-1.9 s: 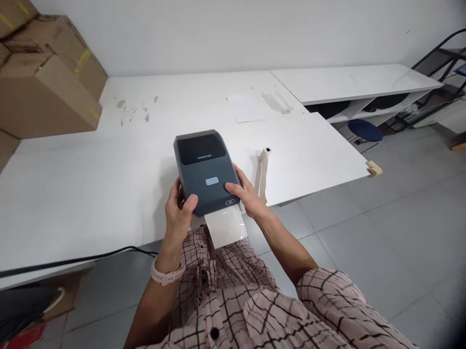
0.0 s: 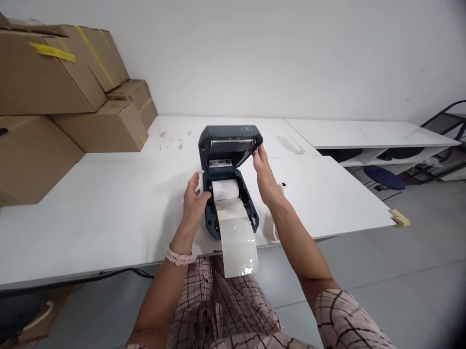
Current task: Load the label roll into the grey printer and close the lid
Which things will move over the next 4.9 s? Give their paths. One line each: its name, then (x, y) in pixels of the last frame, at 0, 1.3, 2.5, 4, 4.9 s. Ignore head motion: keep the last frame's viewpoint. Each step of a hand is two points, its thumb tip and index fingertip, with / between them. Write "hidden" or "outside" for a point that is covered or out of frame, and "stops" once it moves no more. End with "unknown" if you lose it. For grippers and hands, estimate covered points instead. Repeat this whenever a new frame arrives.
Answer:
grey label printer with hinged lid: (228, 186) (225, 184) (226, 185) (228, 189) (230, 197)
large white label roll: (225, 189) (260, 171) (260, 176) stops
thin white paper roll: (282, 186) (282, 186) (221, 198) (226, 195) (226, 195)
left hand: (209, 191)/(199, 171) (210, 198)/(203, 177) (211, 198)/(205, 176) (231, 237)/(202, 211) (223, 220)/(204, 204)
right hand: (255, 153)/(256, 133) (259, 175)/(255, 149) (225, 202)/(212, 194) (262, 89)/(236, 99) (249, 204)/(248, 187)

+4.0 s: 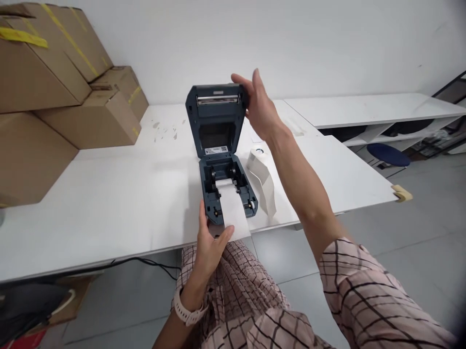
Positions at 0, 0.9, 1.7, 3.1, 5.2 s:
grey label printer with hinged lid: (224, 174) (227, 183) (226, 184) (223, 170) (225, 172)
large white label roll: (257, 159) (257, 159) (257, 159) (257, 159) (243, 152)
left hand: (230, 222)/(200, 198) (221, 205)/(201, 192) (211, 224)/(211, 226) (211, 185)/(198, 161) (209, 187)/(199, 164)
right hand: (252, 59)/(226, 75) (246, 188)/(245, 172) (231, 189)/(236, 153) unknown

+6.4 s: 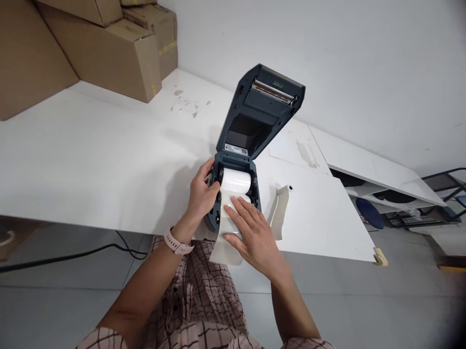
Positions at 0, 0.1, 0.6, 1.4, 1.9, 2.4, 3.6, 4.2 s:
grey label printer with hinged lid: (237, 173) (237, 172) (237, 172) (253, 191) (241, 190) (239, 191) (243, 195) (258, 198)
left hand: (218, 183)/(217, 157) (220, 182)/(217, 159) (223, 181)/(214, 163) (214, 220)/(195, 187) (228, 205)/(221, 183) (220, 228)/(206, 212) (216, 230)/(205, 199) (220, 180)/(215, 157)
right hand: (224, 235)/(225, 204) (223, 236)/(225, 204) (217, 247)/(222, 207) (297, 194)/(277, 172) (260, 211)/(259, 189) (260, 210)/(258, 189) (250, 242)/(271, 215) (302, 187)/(333, 143)

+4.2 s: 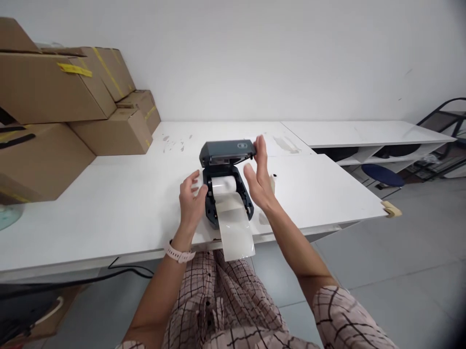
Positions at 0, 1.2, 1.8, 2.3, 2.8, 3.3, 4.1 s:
large white label roll: (224, 185) (259, 169) (256, 170) stops
thin white paper roll: (273, 179) (273, 179) (273, 179) (230, 180) (221, 192) (224, 190) (224, 189)
left hand: (206, 185)/(199, 172) (209, 191)/(205, 180) (209, 191)/(205, 180) (210, 191)/(206, 180) (211, 191)/(206, 179) (217, 188)/(206, 173) (218, 187)/(204, 173)
right hand: (245, 166)/(259, 134) (261, 176)/(249, 143) (275, 180)/(269, 165) (231, 185)/(221, 175) (226, 203)/(218, 201) (232, 218)/(218, 209) (234, 219)/(220, 208)

